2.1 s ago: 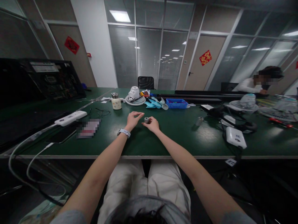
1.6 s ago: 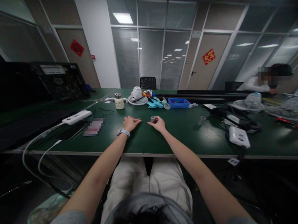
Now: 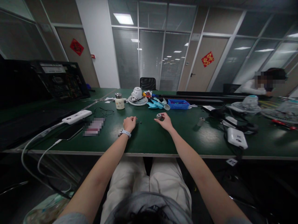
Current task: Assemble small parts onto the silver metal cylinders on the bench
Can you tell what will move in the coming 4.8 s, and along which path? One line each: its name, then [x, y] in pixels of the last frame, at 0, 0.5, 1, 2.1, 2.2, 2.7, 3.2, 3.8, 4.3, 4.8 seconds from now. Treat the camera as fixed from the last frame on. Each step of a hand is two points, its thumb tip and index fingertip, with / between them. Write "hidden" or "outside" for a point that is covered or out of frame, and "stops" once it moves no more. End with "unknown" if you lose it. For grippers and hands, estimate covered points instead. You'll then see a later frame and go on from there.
silver metal cylinder: [160, 116] [197, 121] [202, 121] hidden hidden hidden hidden [202, 123] [187, 124] [154, 125]
tiny dark part: [141, 123] [141, 123] [141, 123] [196, 118] [197, 118] [197, 118] [198, 118] hidden hidden hidden
left hand: [136, 117]/[136, 119] [136, 117]/[136, 119] [135, 118]/[135, 119] [134, 120]/[133, 120] [133, 120]/[133, 120] [133, 121]/[133, 121] [132, 121]/[131, 121] [129, 125]/[128, 123] [130, 124]/[129, 122] [149, 123]/[149, 120]
right hand: [155, 119]/[159, 115] [193, 121]/[197, 119] [153, 123]/[154, 120] [198, 118]/[197, 118] [199, 118]/[198, 117] [199, 118]/[198, 117] [200, 118]/[199, 117] [199, 122]/[203, 120] [181, 121]/[184, 121] [150, 126]/[152, 123]

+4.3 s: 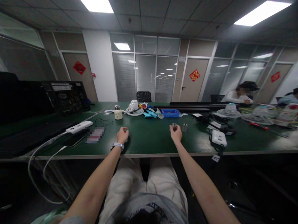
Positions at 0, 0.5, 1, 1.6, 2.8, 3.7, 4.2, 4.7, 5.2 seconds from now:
silver metal cylinder: [175, 128] [148, 129] [148, 131] [147, 128] [149, 128] [153, 127] [154, 126] [187, 130] [186, 127]
tiny dark part: hidden hidden [147, 124] [138, 131] stops
left hand: [127, 131]/[127, 129] [144, 129]/[144, 126] [147, 123]/[146, 124] [138, 131]/[137, 131] [127, 128]/[129, 131] stops
right hand: [170, 126]/[173, 126] [145, 132]/[147, 129] [145, 132]/[147, 129] [143, 131]/[147, 127] [146, 132]/[150, 127] [154, 125]/[151, 126] [153, 126]/[154, 125] [183, 131]/[186, 128] [184, 127]/[187, 125]

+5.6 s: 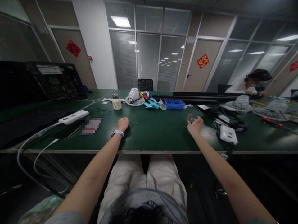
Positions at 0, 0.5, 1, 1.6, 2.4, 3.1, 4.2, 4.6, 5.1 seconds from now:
silver metal cylinder: [189, 118] [189, 118] [189, 118] [189, 118] [165, 118] [145, 119] [146, 120] [146, 120] [151, 122]
tiny dark part: [137, 124] [137, 124] [163, 110] [193, 116] hidden hidden [137, 120] [137, 123] [135, 122]
left hand: [127, 120]/[129, 123] [126, 120]/[130, 123] [126, 120]/[129, 124] [127, 120]/[129, 124] [127, 120]/[130, 124] [132, 118]/[134, 119] [137, 120]/[133, 119] [138, 122]/[136, 119] [132, 115]/[133, 118]
right hand: [190, 121]/[198, 117] [136, 124]/[139, 123] [163, 112]/[163, 112] [195, 117]/[195, 117] [186, 114]/[192, 113] [145, 119]/[148, 117] [144, 123]/[147, 119] [144, 123]/[148, 119] [152, 116]/[151, 117]

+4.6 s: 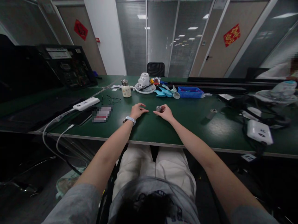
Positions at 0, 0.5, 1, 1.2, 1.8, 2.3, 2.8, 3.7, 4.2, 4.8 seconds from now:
silver metal cylinder: [211, 114] [211, 114] [211, 114] [211, 114] [211, 114] [211, 114] [211, 114] [211, 109] [210, 106] [185, 101]
silver metal cylinder: [159, 110] [164, 111] [168, 108] [177, 104] [207, 106] [206, 108] stops
tiny dark part: [148, 112] [146, 111] [146, 111] [146, 111] [146, 111] [146, 111] [166, 97] [208, 102] hidden hidden
left hand: [149, 111]/[146, 107] [142, 103]/[143, 106] [142, 103]/[144, 107] [143, 103]/[144, 107] [143, 104]/[144, 108] [139, 102]/[139, 105] [139, 103]/[140, 105] [140, 104]/[140, 106] [140, 104]/[140, 106] [144, 105]/[143, 105]
right hand: [155, 113]/[160, 108] [164, 105]/[163, 106] [163, 108]/[167, 104] [173, 106]/[175, 100] [199, 108]/[207, 101] [145, 113]/[147, 110] [167, 98]/[167, 98] [209, 103]/[209, 103] [206, 105]/[212, 104] [180, 104]/[184, 100]

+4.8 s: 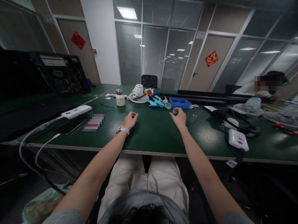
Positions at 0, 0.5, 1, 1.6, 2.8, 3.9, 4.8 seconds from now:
silver metal cylinder: [176, 112] [146, 119] [147, 118] [150, 118] [218, 141] stops
tiny dark part: hidden [145, 115] [139, 117] [138, 120] [138, 120] [217, 120] hidden
left hand: [138, 114]/[137, 115] [146, 115]/[146, 115] [140, 116]/[138, 116] [137, 114]/[135, 116] [134, 113]/[135, 115] [132, 113]/[132, 114] [132, 114]/[131, 115]
right hand: [171, 114]/[175, 110] [142, 121]/[146, 116] [142, 121]/[146, 118] [148, 117]/[149, 116] [208, 134]/[226, 129] [216, 120]/[218, 118] [222, 132]/[230, 128]

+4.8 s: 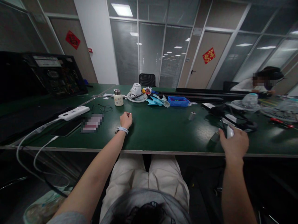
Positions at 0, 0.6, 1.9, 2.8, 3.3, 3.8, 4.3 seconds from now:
silver metal cylinder: [192, 116] [192, 115] [153, 119] [157, 119] [160, 117] [204, 119] [206, 128]
left hand: [131, 113]/[130, 114] [133, 114]/[132, 114] [139, 118]/[138, 118] unknown
right hand: [220, 128]/[228, 124] [187, 115]/[191, 115] [148, 123]/[151, 119] [154, 114]/[154, 115] [157, 115]/[159, 109] [204, 120]/[204, 117] [184, 111]/[188, 104]

